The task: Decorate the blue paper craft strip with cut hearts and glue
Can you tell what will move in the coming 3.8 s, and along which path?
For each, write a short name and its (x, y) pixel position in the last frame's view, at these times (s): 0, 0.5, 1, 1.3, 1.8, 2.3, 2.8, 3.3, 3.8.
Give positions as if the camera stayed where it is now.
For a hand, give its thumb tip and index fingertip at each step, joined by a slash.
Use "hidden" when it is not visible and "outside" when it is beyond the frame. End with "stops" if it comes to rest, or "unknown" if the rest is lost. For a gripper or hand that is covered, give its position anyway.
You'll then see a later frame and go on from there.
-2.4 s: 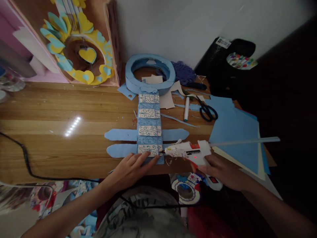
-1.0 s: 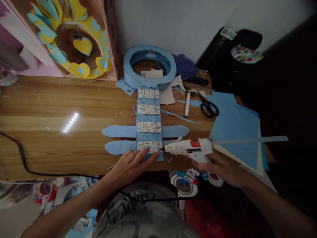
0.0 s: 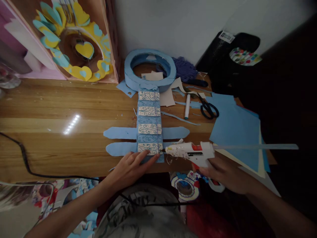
white hot glue gun: (195, 153) (194, 152) (197, 155) (200, 155) (200, 164) (196, 161) stops
left hand: (143, 163)/(157, 155) (142, 162)/(156, 155) (142, 162)/(157, 156) (141, 163)/(155, 158) (146, 131)/(145, 134) (143, 138)/(145, 140) stops
right hand: (194, 166)/(198, 172) (195, 164)/(199, 170) (197, 170)/(205, 177) (198, 168)/(208, 177) (198, 179)/(202, 188) (196, 176)/(193, 177) (195, 175)/(194, 179) (196, 177)/(187, 171) (196, 177)/(194, 179)

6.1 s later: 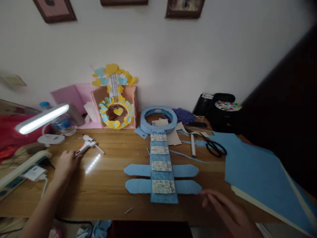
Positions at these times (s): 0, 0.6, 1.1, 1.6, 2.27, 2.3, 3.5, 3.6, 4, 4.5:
blue paper guitar craft: (160, 149) (163, 152) (177, 157) (172, 143) (162, 151) stops
tapered blue paper strip: (197, 143) (197, 143) (197, 143) (197, 143) (197, 143) (197, 143) (147, 131) (143, 130) (139, 132) (145, 120)
left hand: (83, 154)/(78, 155) (133, 175)/(134, 173) (151, 190)/(152, 183) (148, 169)/(146, 166) (127, 160)/(129, 160) (126, 159)/(128, 160) (155, 137)/(154, 141) (152, 135)/(150, 140) (156, 138)/(155, 140) (160, 132)/(157, 131)
right hand: (209, 198)/(199, 197) (199, 174)/(199, 173) (222, 175)/(221, 173) (210, 158)/(208, 158) (210, 149)/(206, 149) (211, 147)/(206, 146) (153, 141)/(158, 134) (152, 142)/(155, 134) (156, 138)/(157, 136) (161, 134)/(161, 131)

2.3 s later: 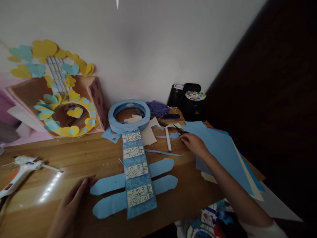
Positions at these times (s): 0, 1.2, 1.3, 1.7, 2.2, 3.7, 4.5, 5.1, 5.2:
tapered blue paper strip: (172, 136) (111, 138) (106, 139) (100, 142) (107, 125) (65, 228) outside stops
white marker with blue end: (168, 139) hidden hidden hidden hidden hidden outside hidden hidden
black scissors: (182, 132) (185, 138) stops
left hand: (87, 180)/(93, 176) (113, 153)/(115, 156) (109, 151)/(109, 156) (115, 154)/(116, 154) (121, 143)/(119, 141) outside/(61, 226) outside outside outside
right hand: (183, 140)/(179, 140) (110, 160)/(118, 147) (110, 162)/(113, 148) (115, 154)/(117, 150) (123, 145)/(124, 141) unknown

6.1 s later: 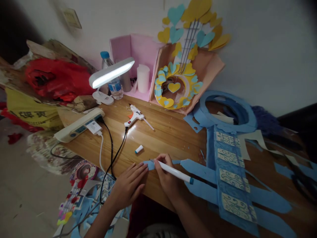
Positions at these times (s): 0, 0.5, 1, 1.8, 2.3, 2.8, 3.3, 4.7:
white marker with blue end: (174, 172) (177, 173) (181, 173) (184, 176) (170, 163) (170, 160) stops
white LED desk lamp: (112, 73) (115, 77) (104, 76) (106, 72) stops
left hand: (142, 184)/(149, 170) (110, 86)/(98, 71) (94, 75)/(84, 75) (117, 131)/(115, 128) (152, 186)/(156, 167) stops

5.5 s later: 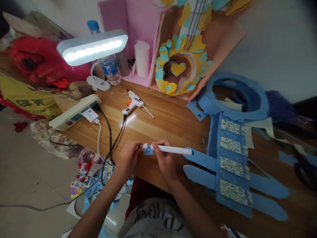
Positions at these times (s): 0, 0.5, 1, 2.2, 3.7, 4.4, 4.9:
tapered blue paper strip: (150, 151) (150, 151) (150, 151) (150, 144) (153, 134) (160, 136) (160, 142)
white marker with blue end: (172, 149) (181, 184) (232, 232) (296, 182) stops
small white marker cap: (144, 146) (147, 183) (189, 206) hidden hidden hidden hidden
black scissors: (304, 167) (304, 167) (304, 167) hidden (161, 167) (163, 168) (162, 170)
left hand: (141, 148)/(142, 145) (146, 187)/(151, 176) (179, 200)/(193, 188) (150, 156)/(140, 157) (154, 142)/(148, 143) (153, 141)/(149, 143) (153, 148)/(147, 146)
right hand: (155, 144)/(156, 147) (152, 183)/(156, 185) (223, 234)/(219, 219) unknown

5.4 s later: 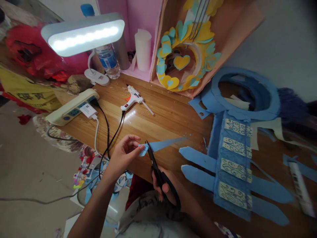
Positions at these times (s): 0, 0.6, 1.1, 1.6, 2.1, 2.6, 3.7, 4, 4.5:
tapered blue paper strip: (158, 145) (155, 148) (154, 152) (158, 153) (159, 152) (148, 149) (144, 154) (143, 165) (146, 160)
black scissors: (158, 173) (158, 173) (158, 173) (159, 174) (158, 173) hidden (157, 179) (157, 181) (159, 181)
left hand: (146, 146)/(140, 140) (144, 148)/(138, 144) (147, 152)/(141, 155) (150, 153)/(143, 156) (152, 153)/(144, 157) (148, 151)/(141, 156) (145, 153)/(138, 159) (142, 153)/(137, 159) (145, 154)/(139, 159)
right hand: (165, 187)/(153, 183) (167, 186)/(152, 185) (172, 189)/(153, 186) (174, 188)/(152, 186) (171, 191)/(150, 187) unknown

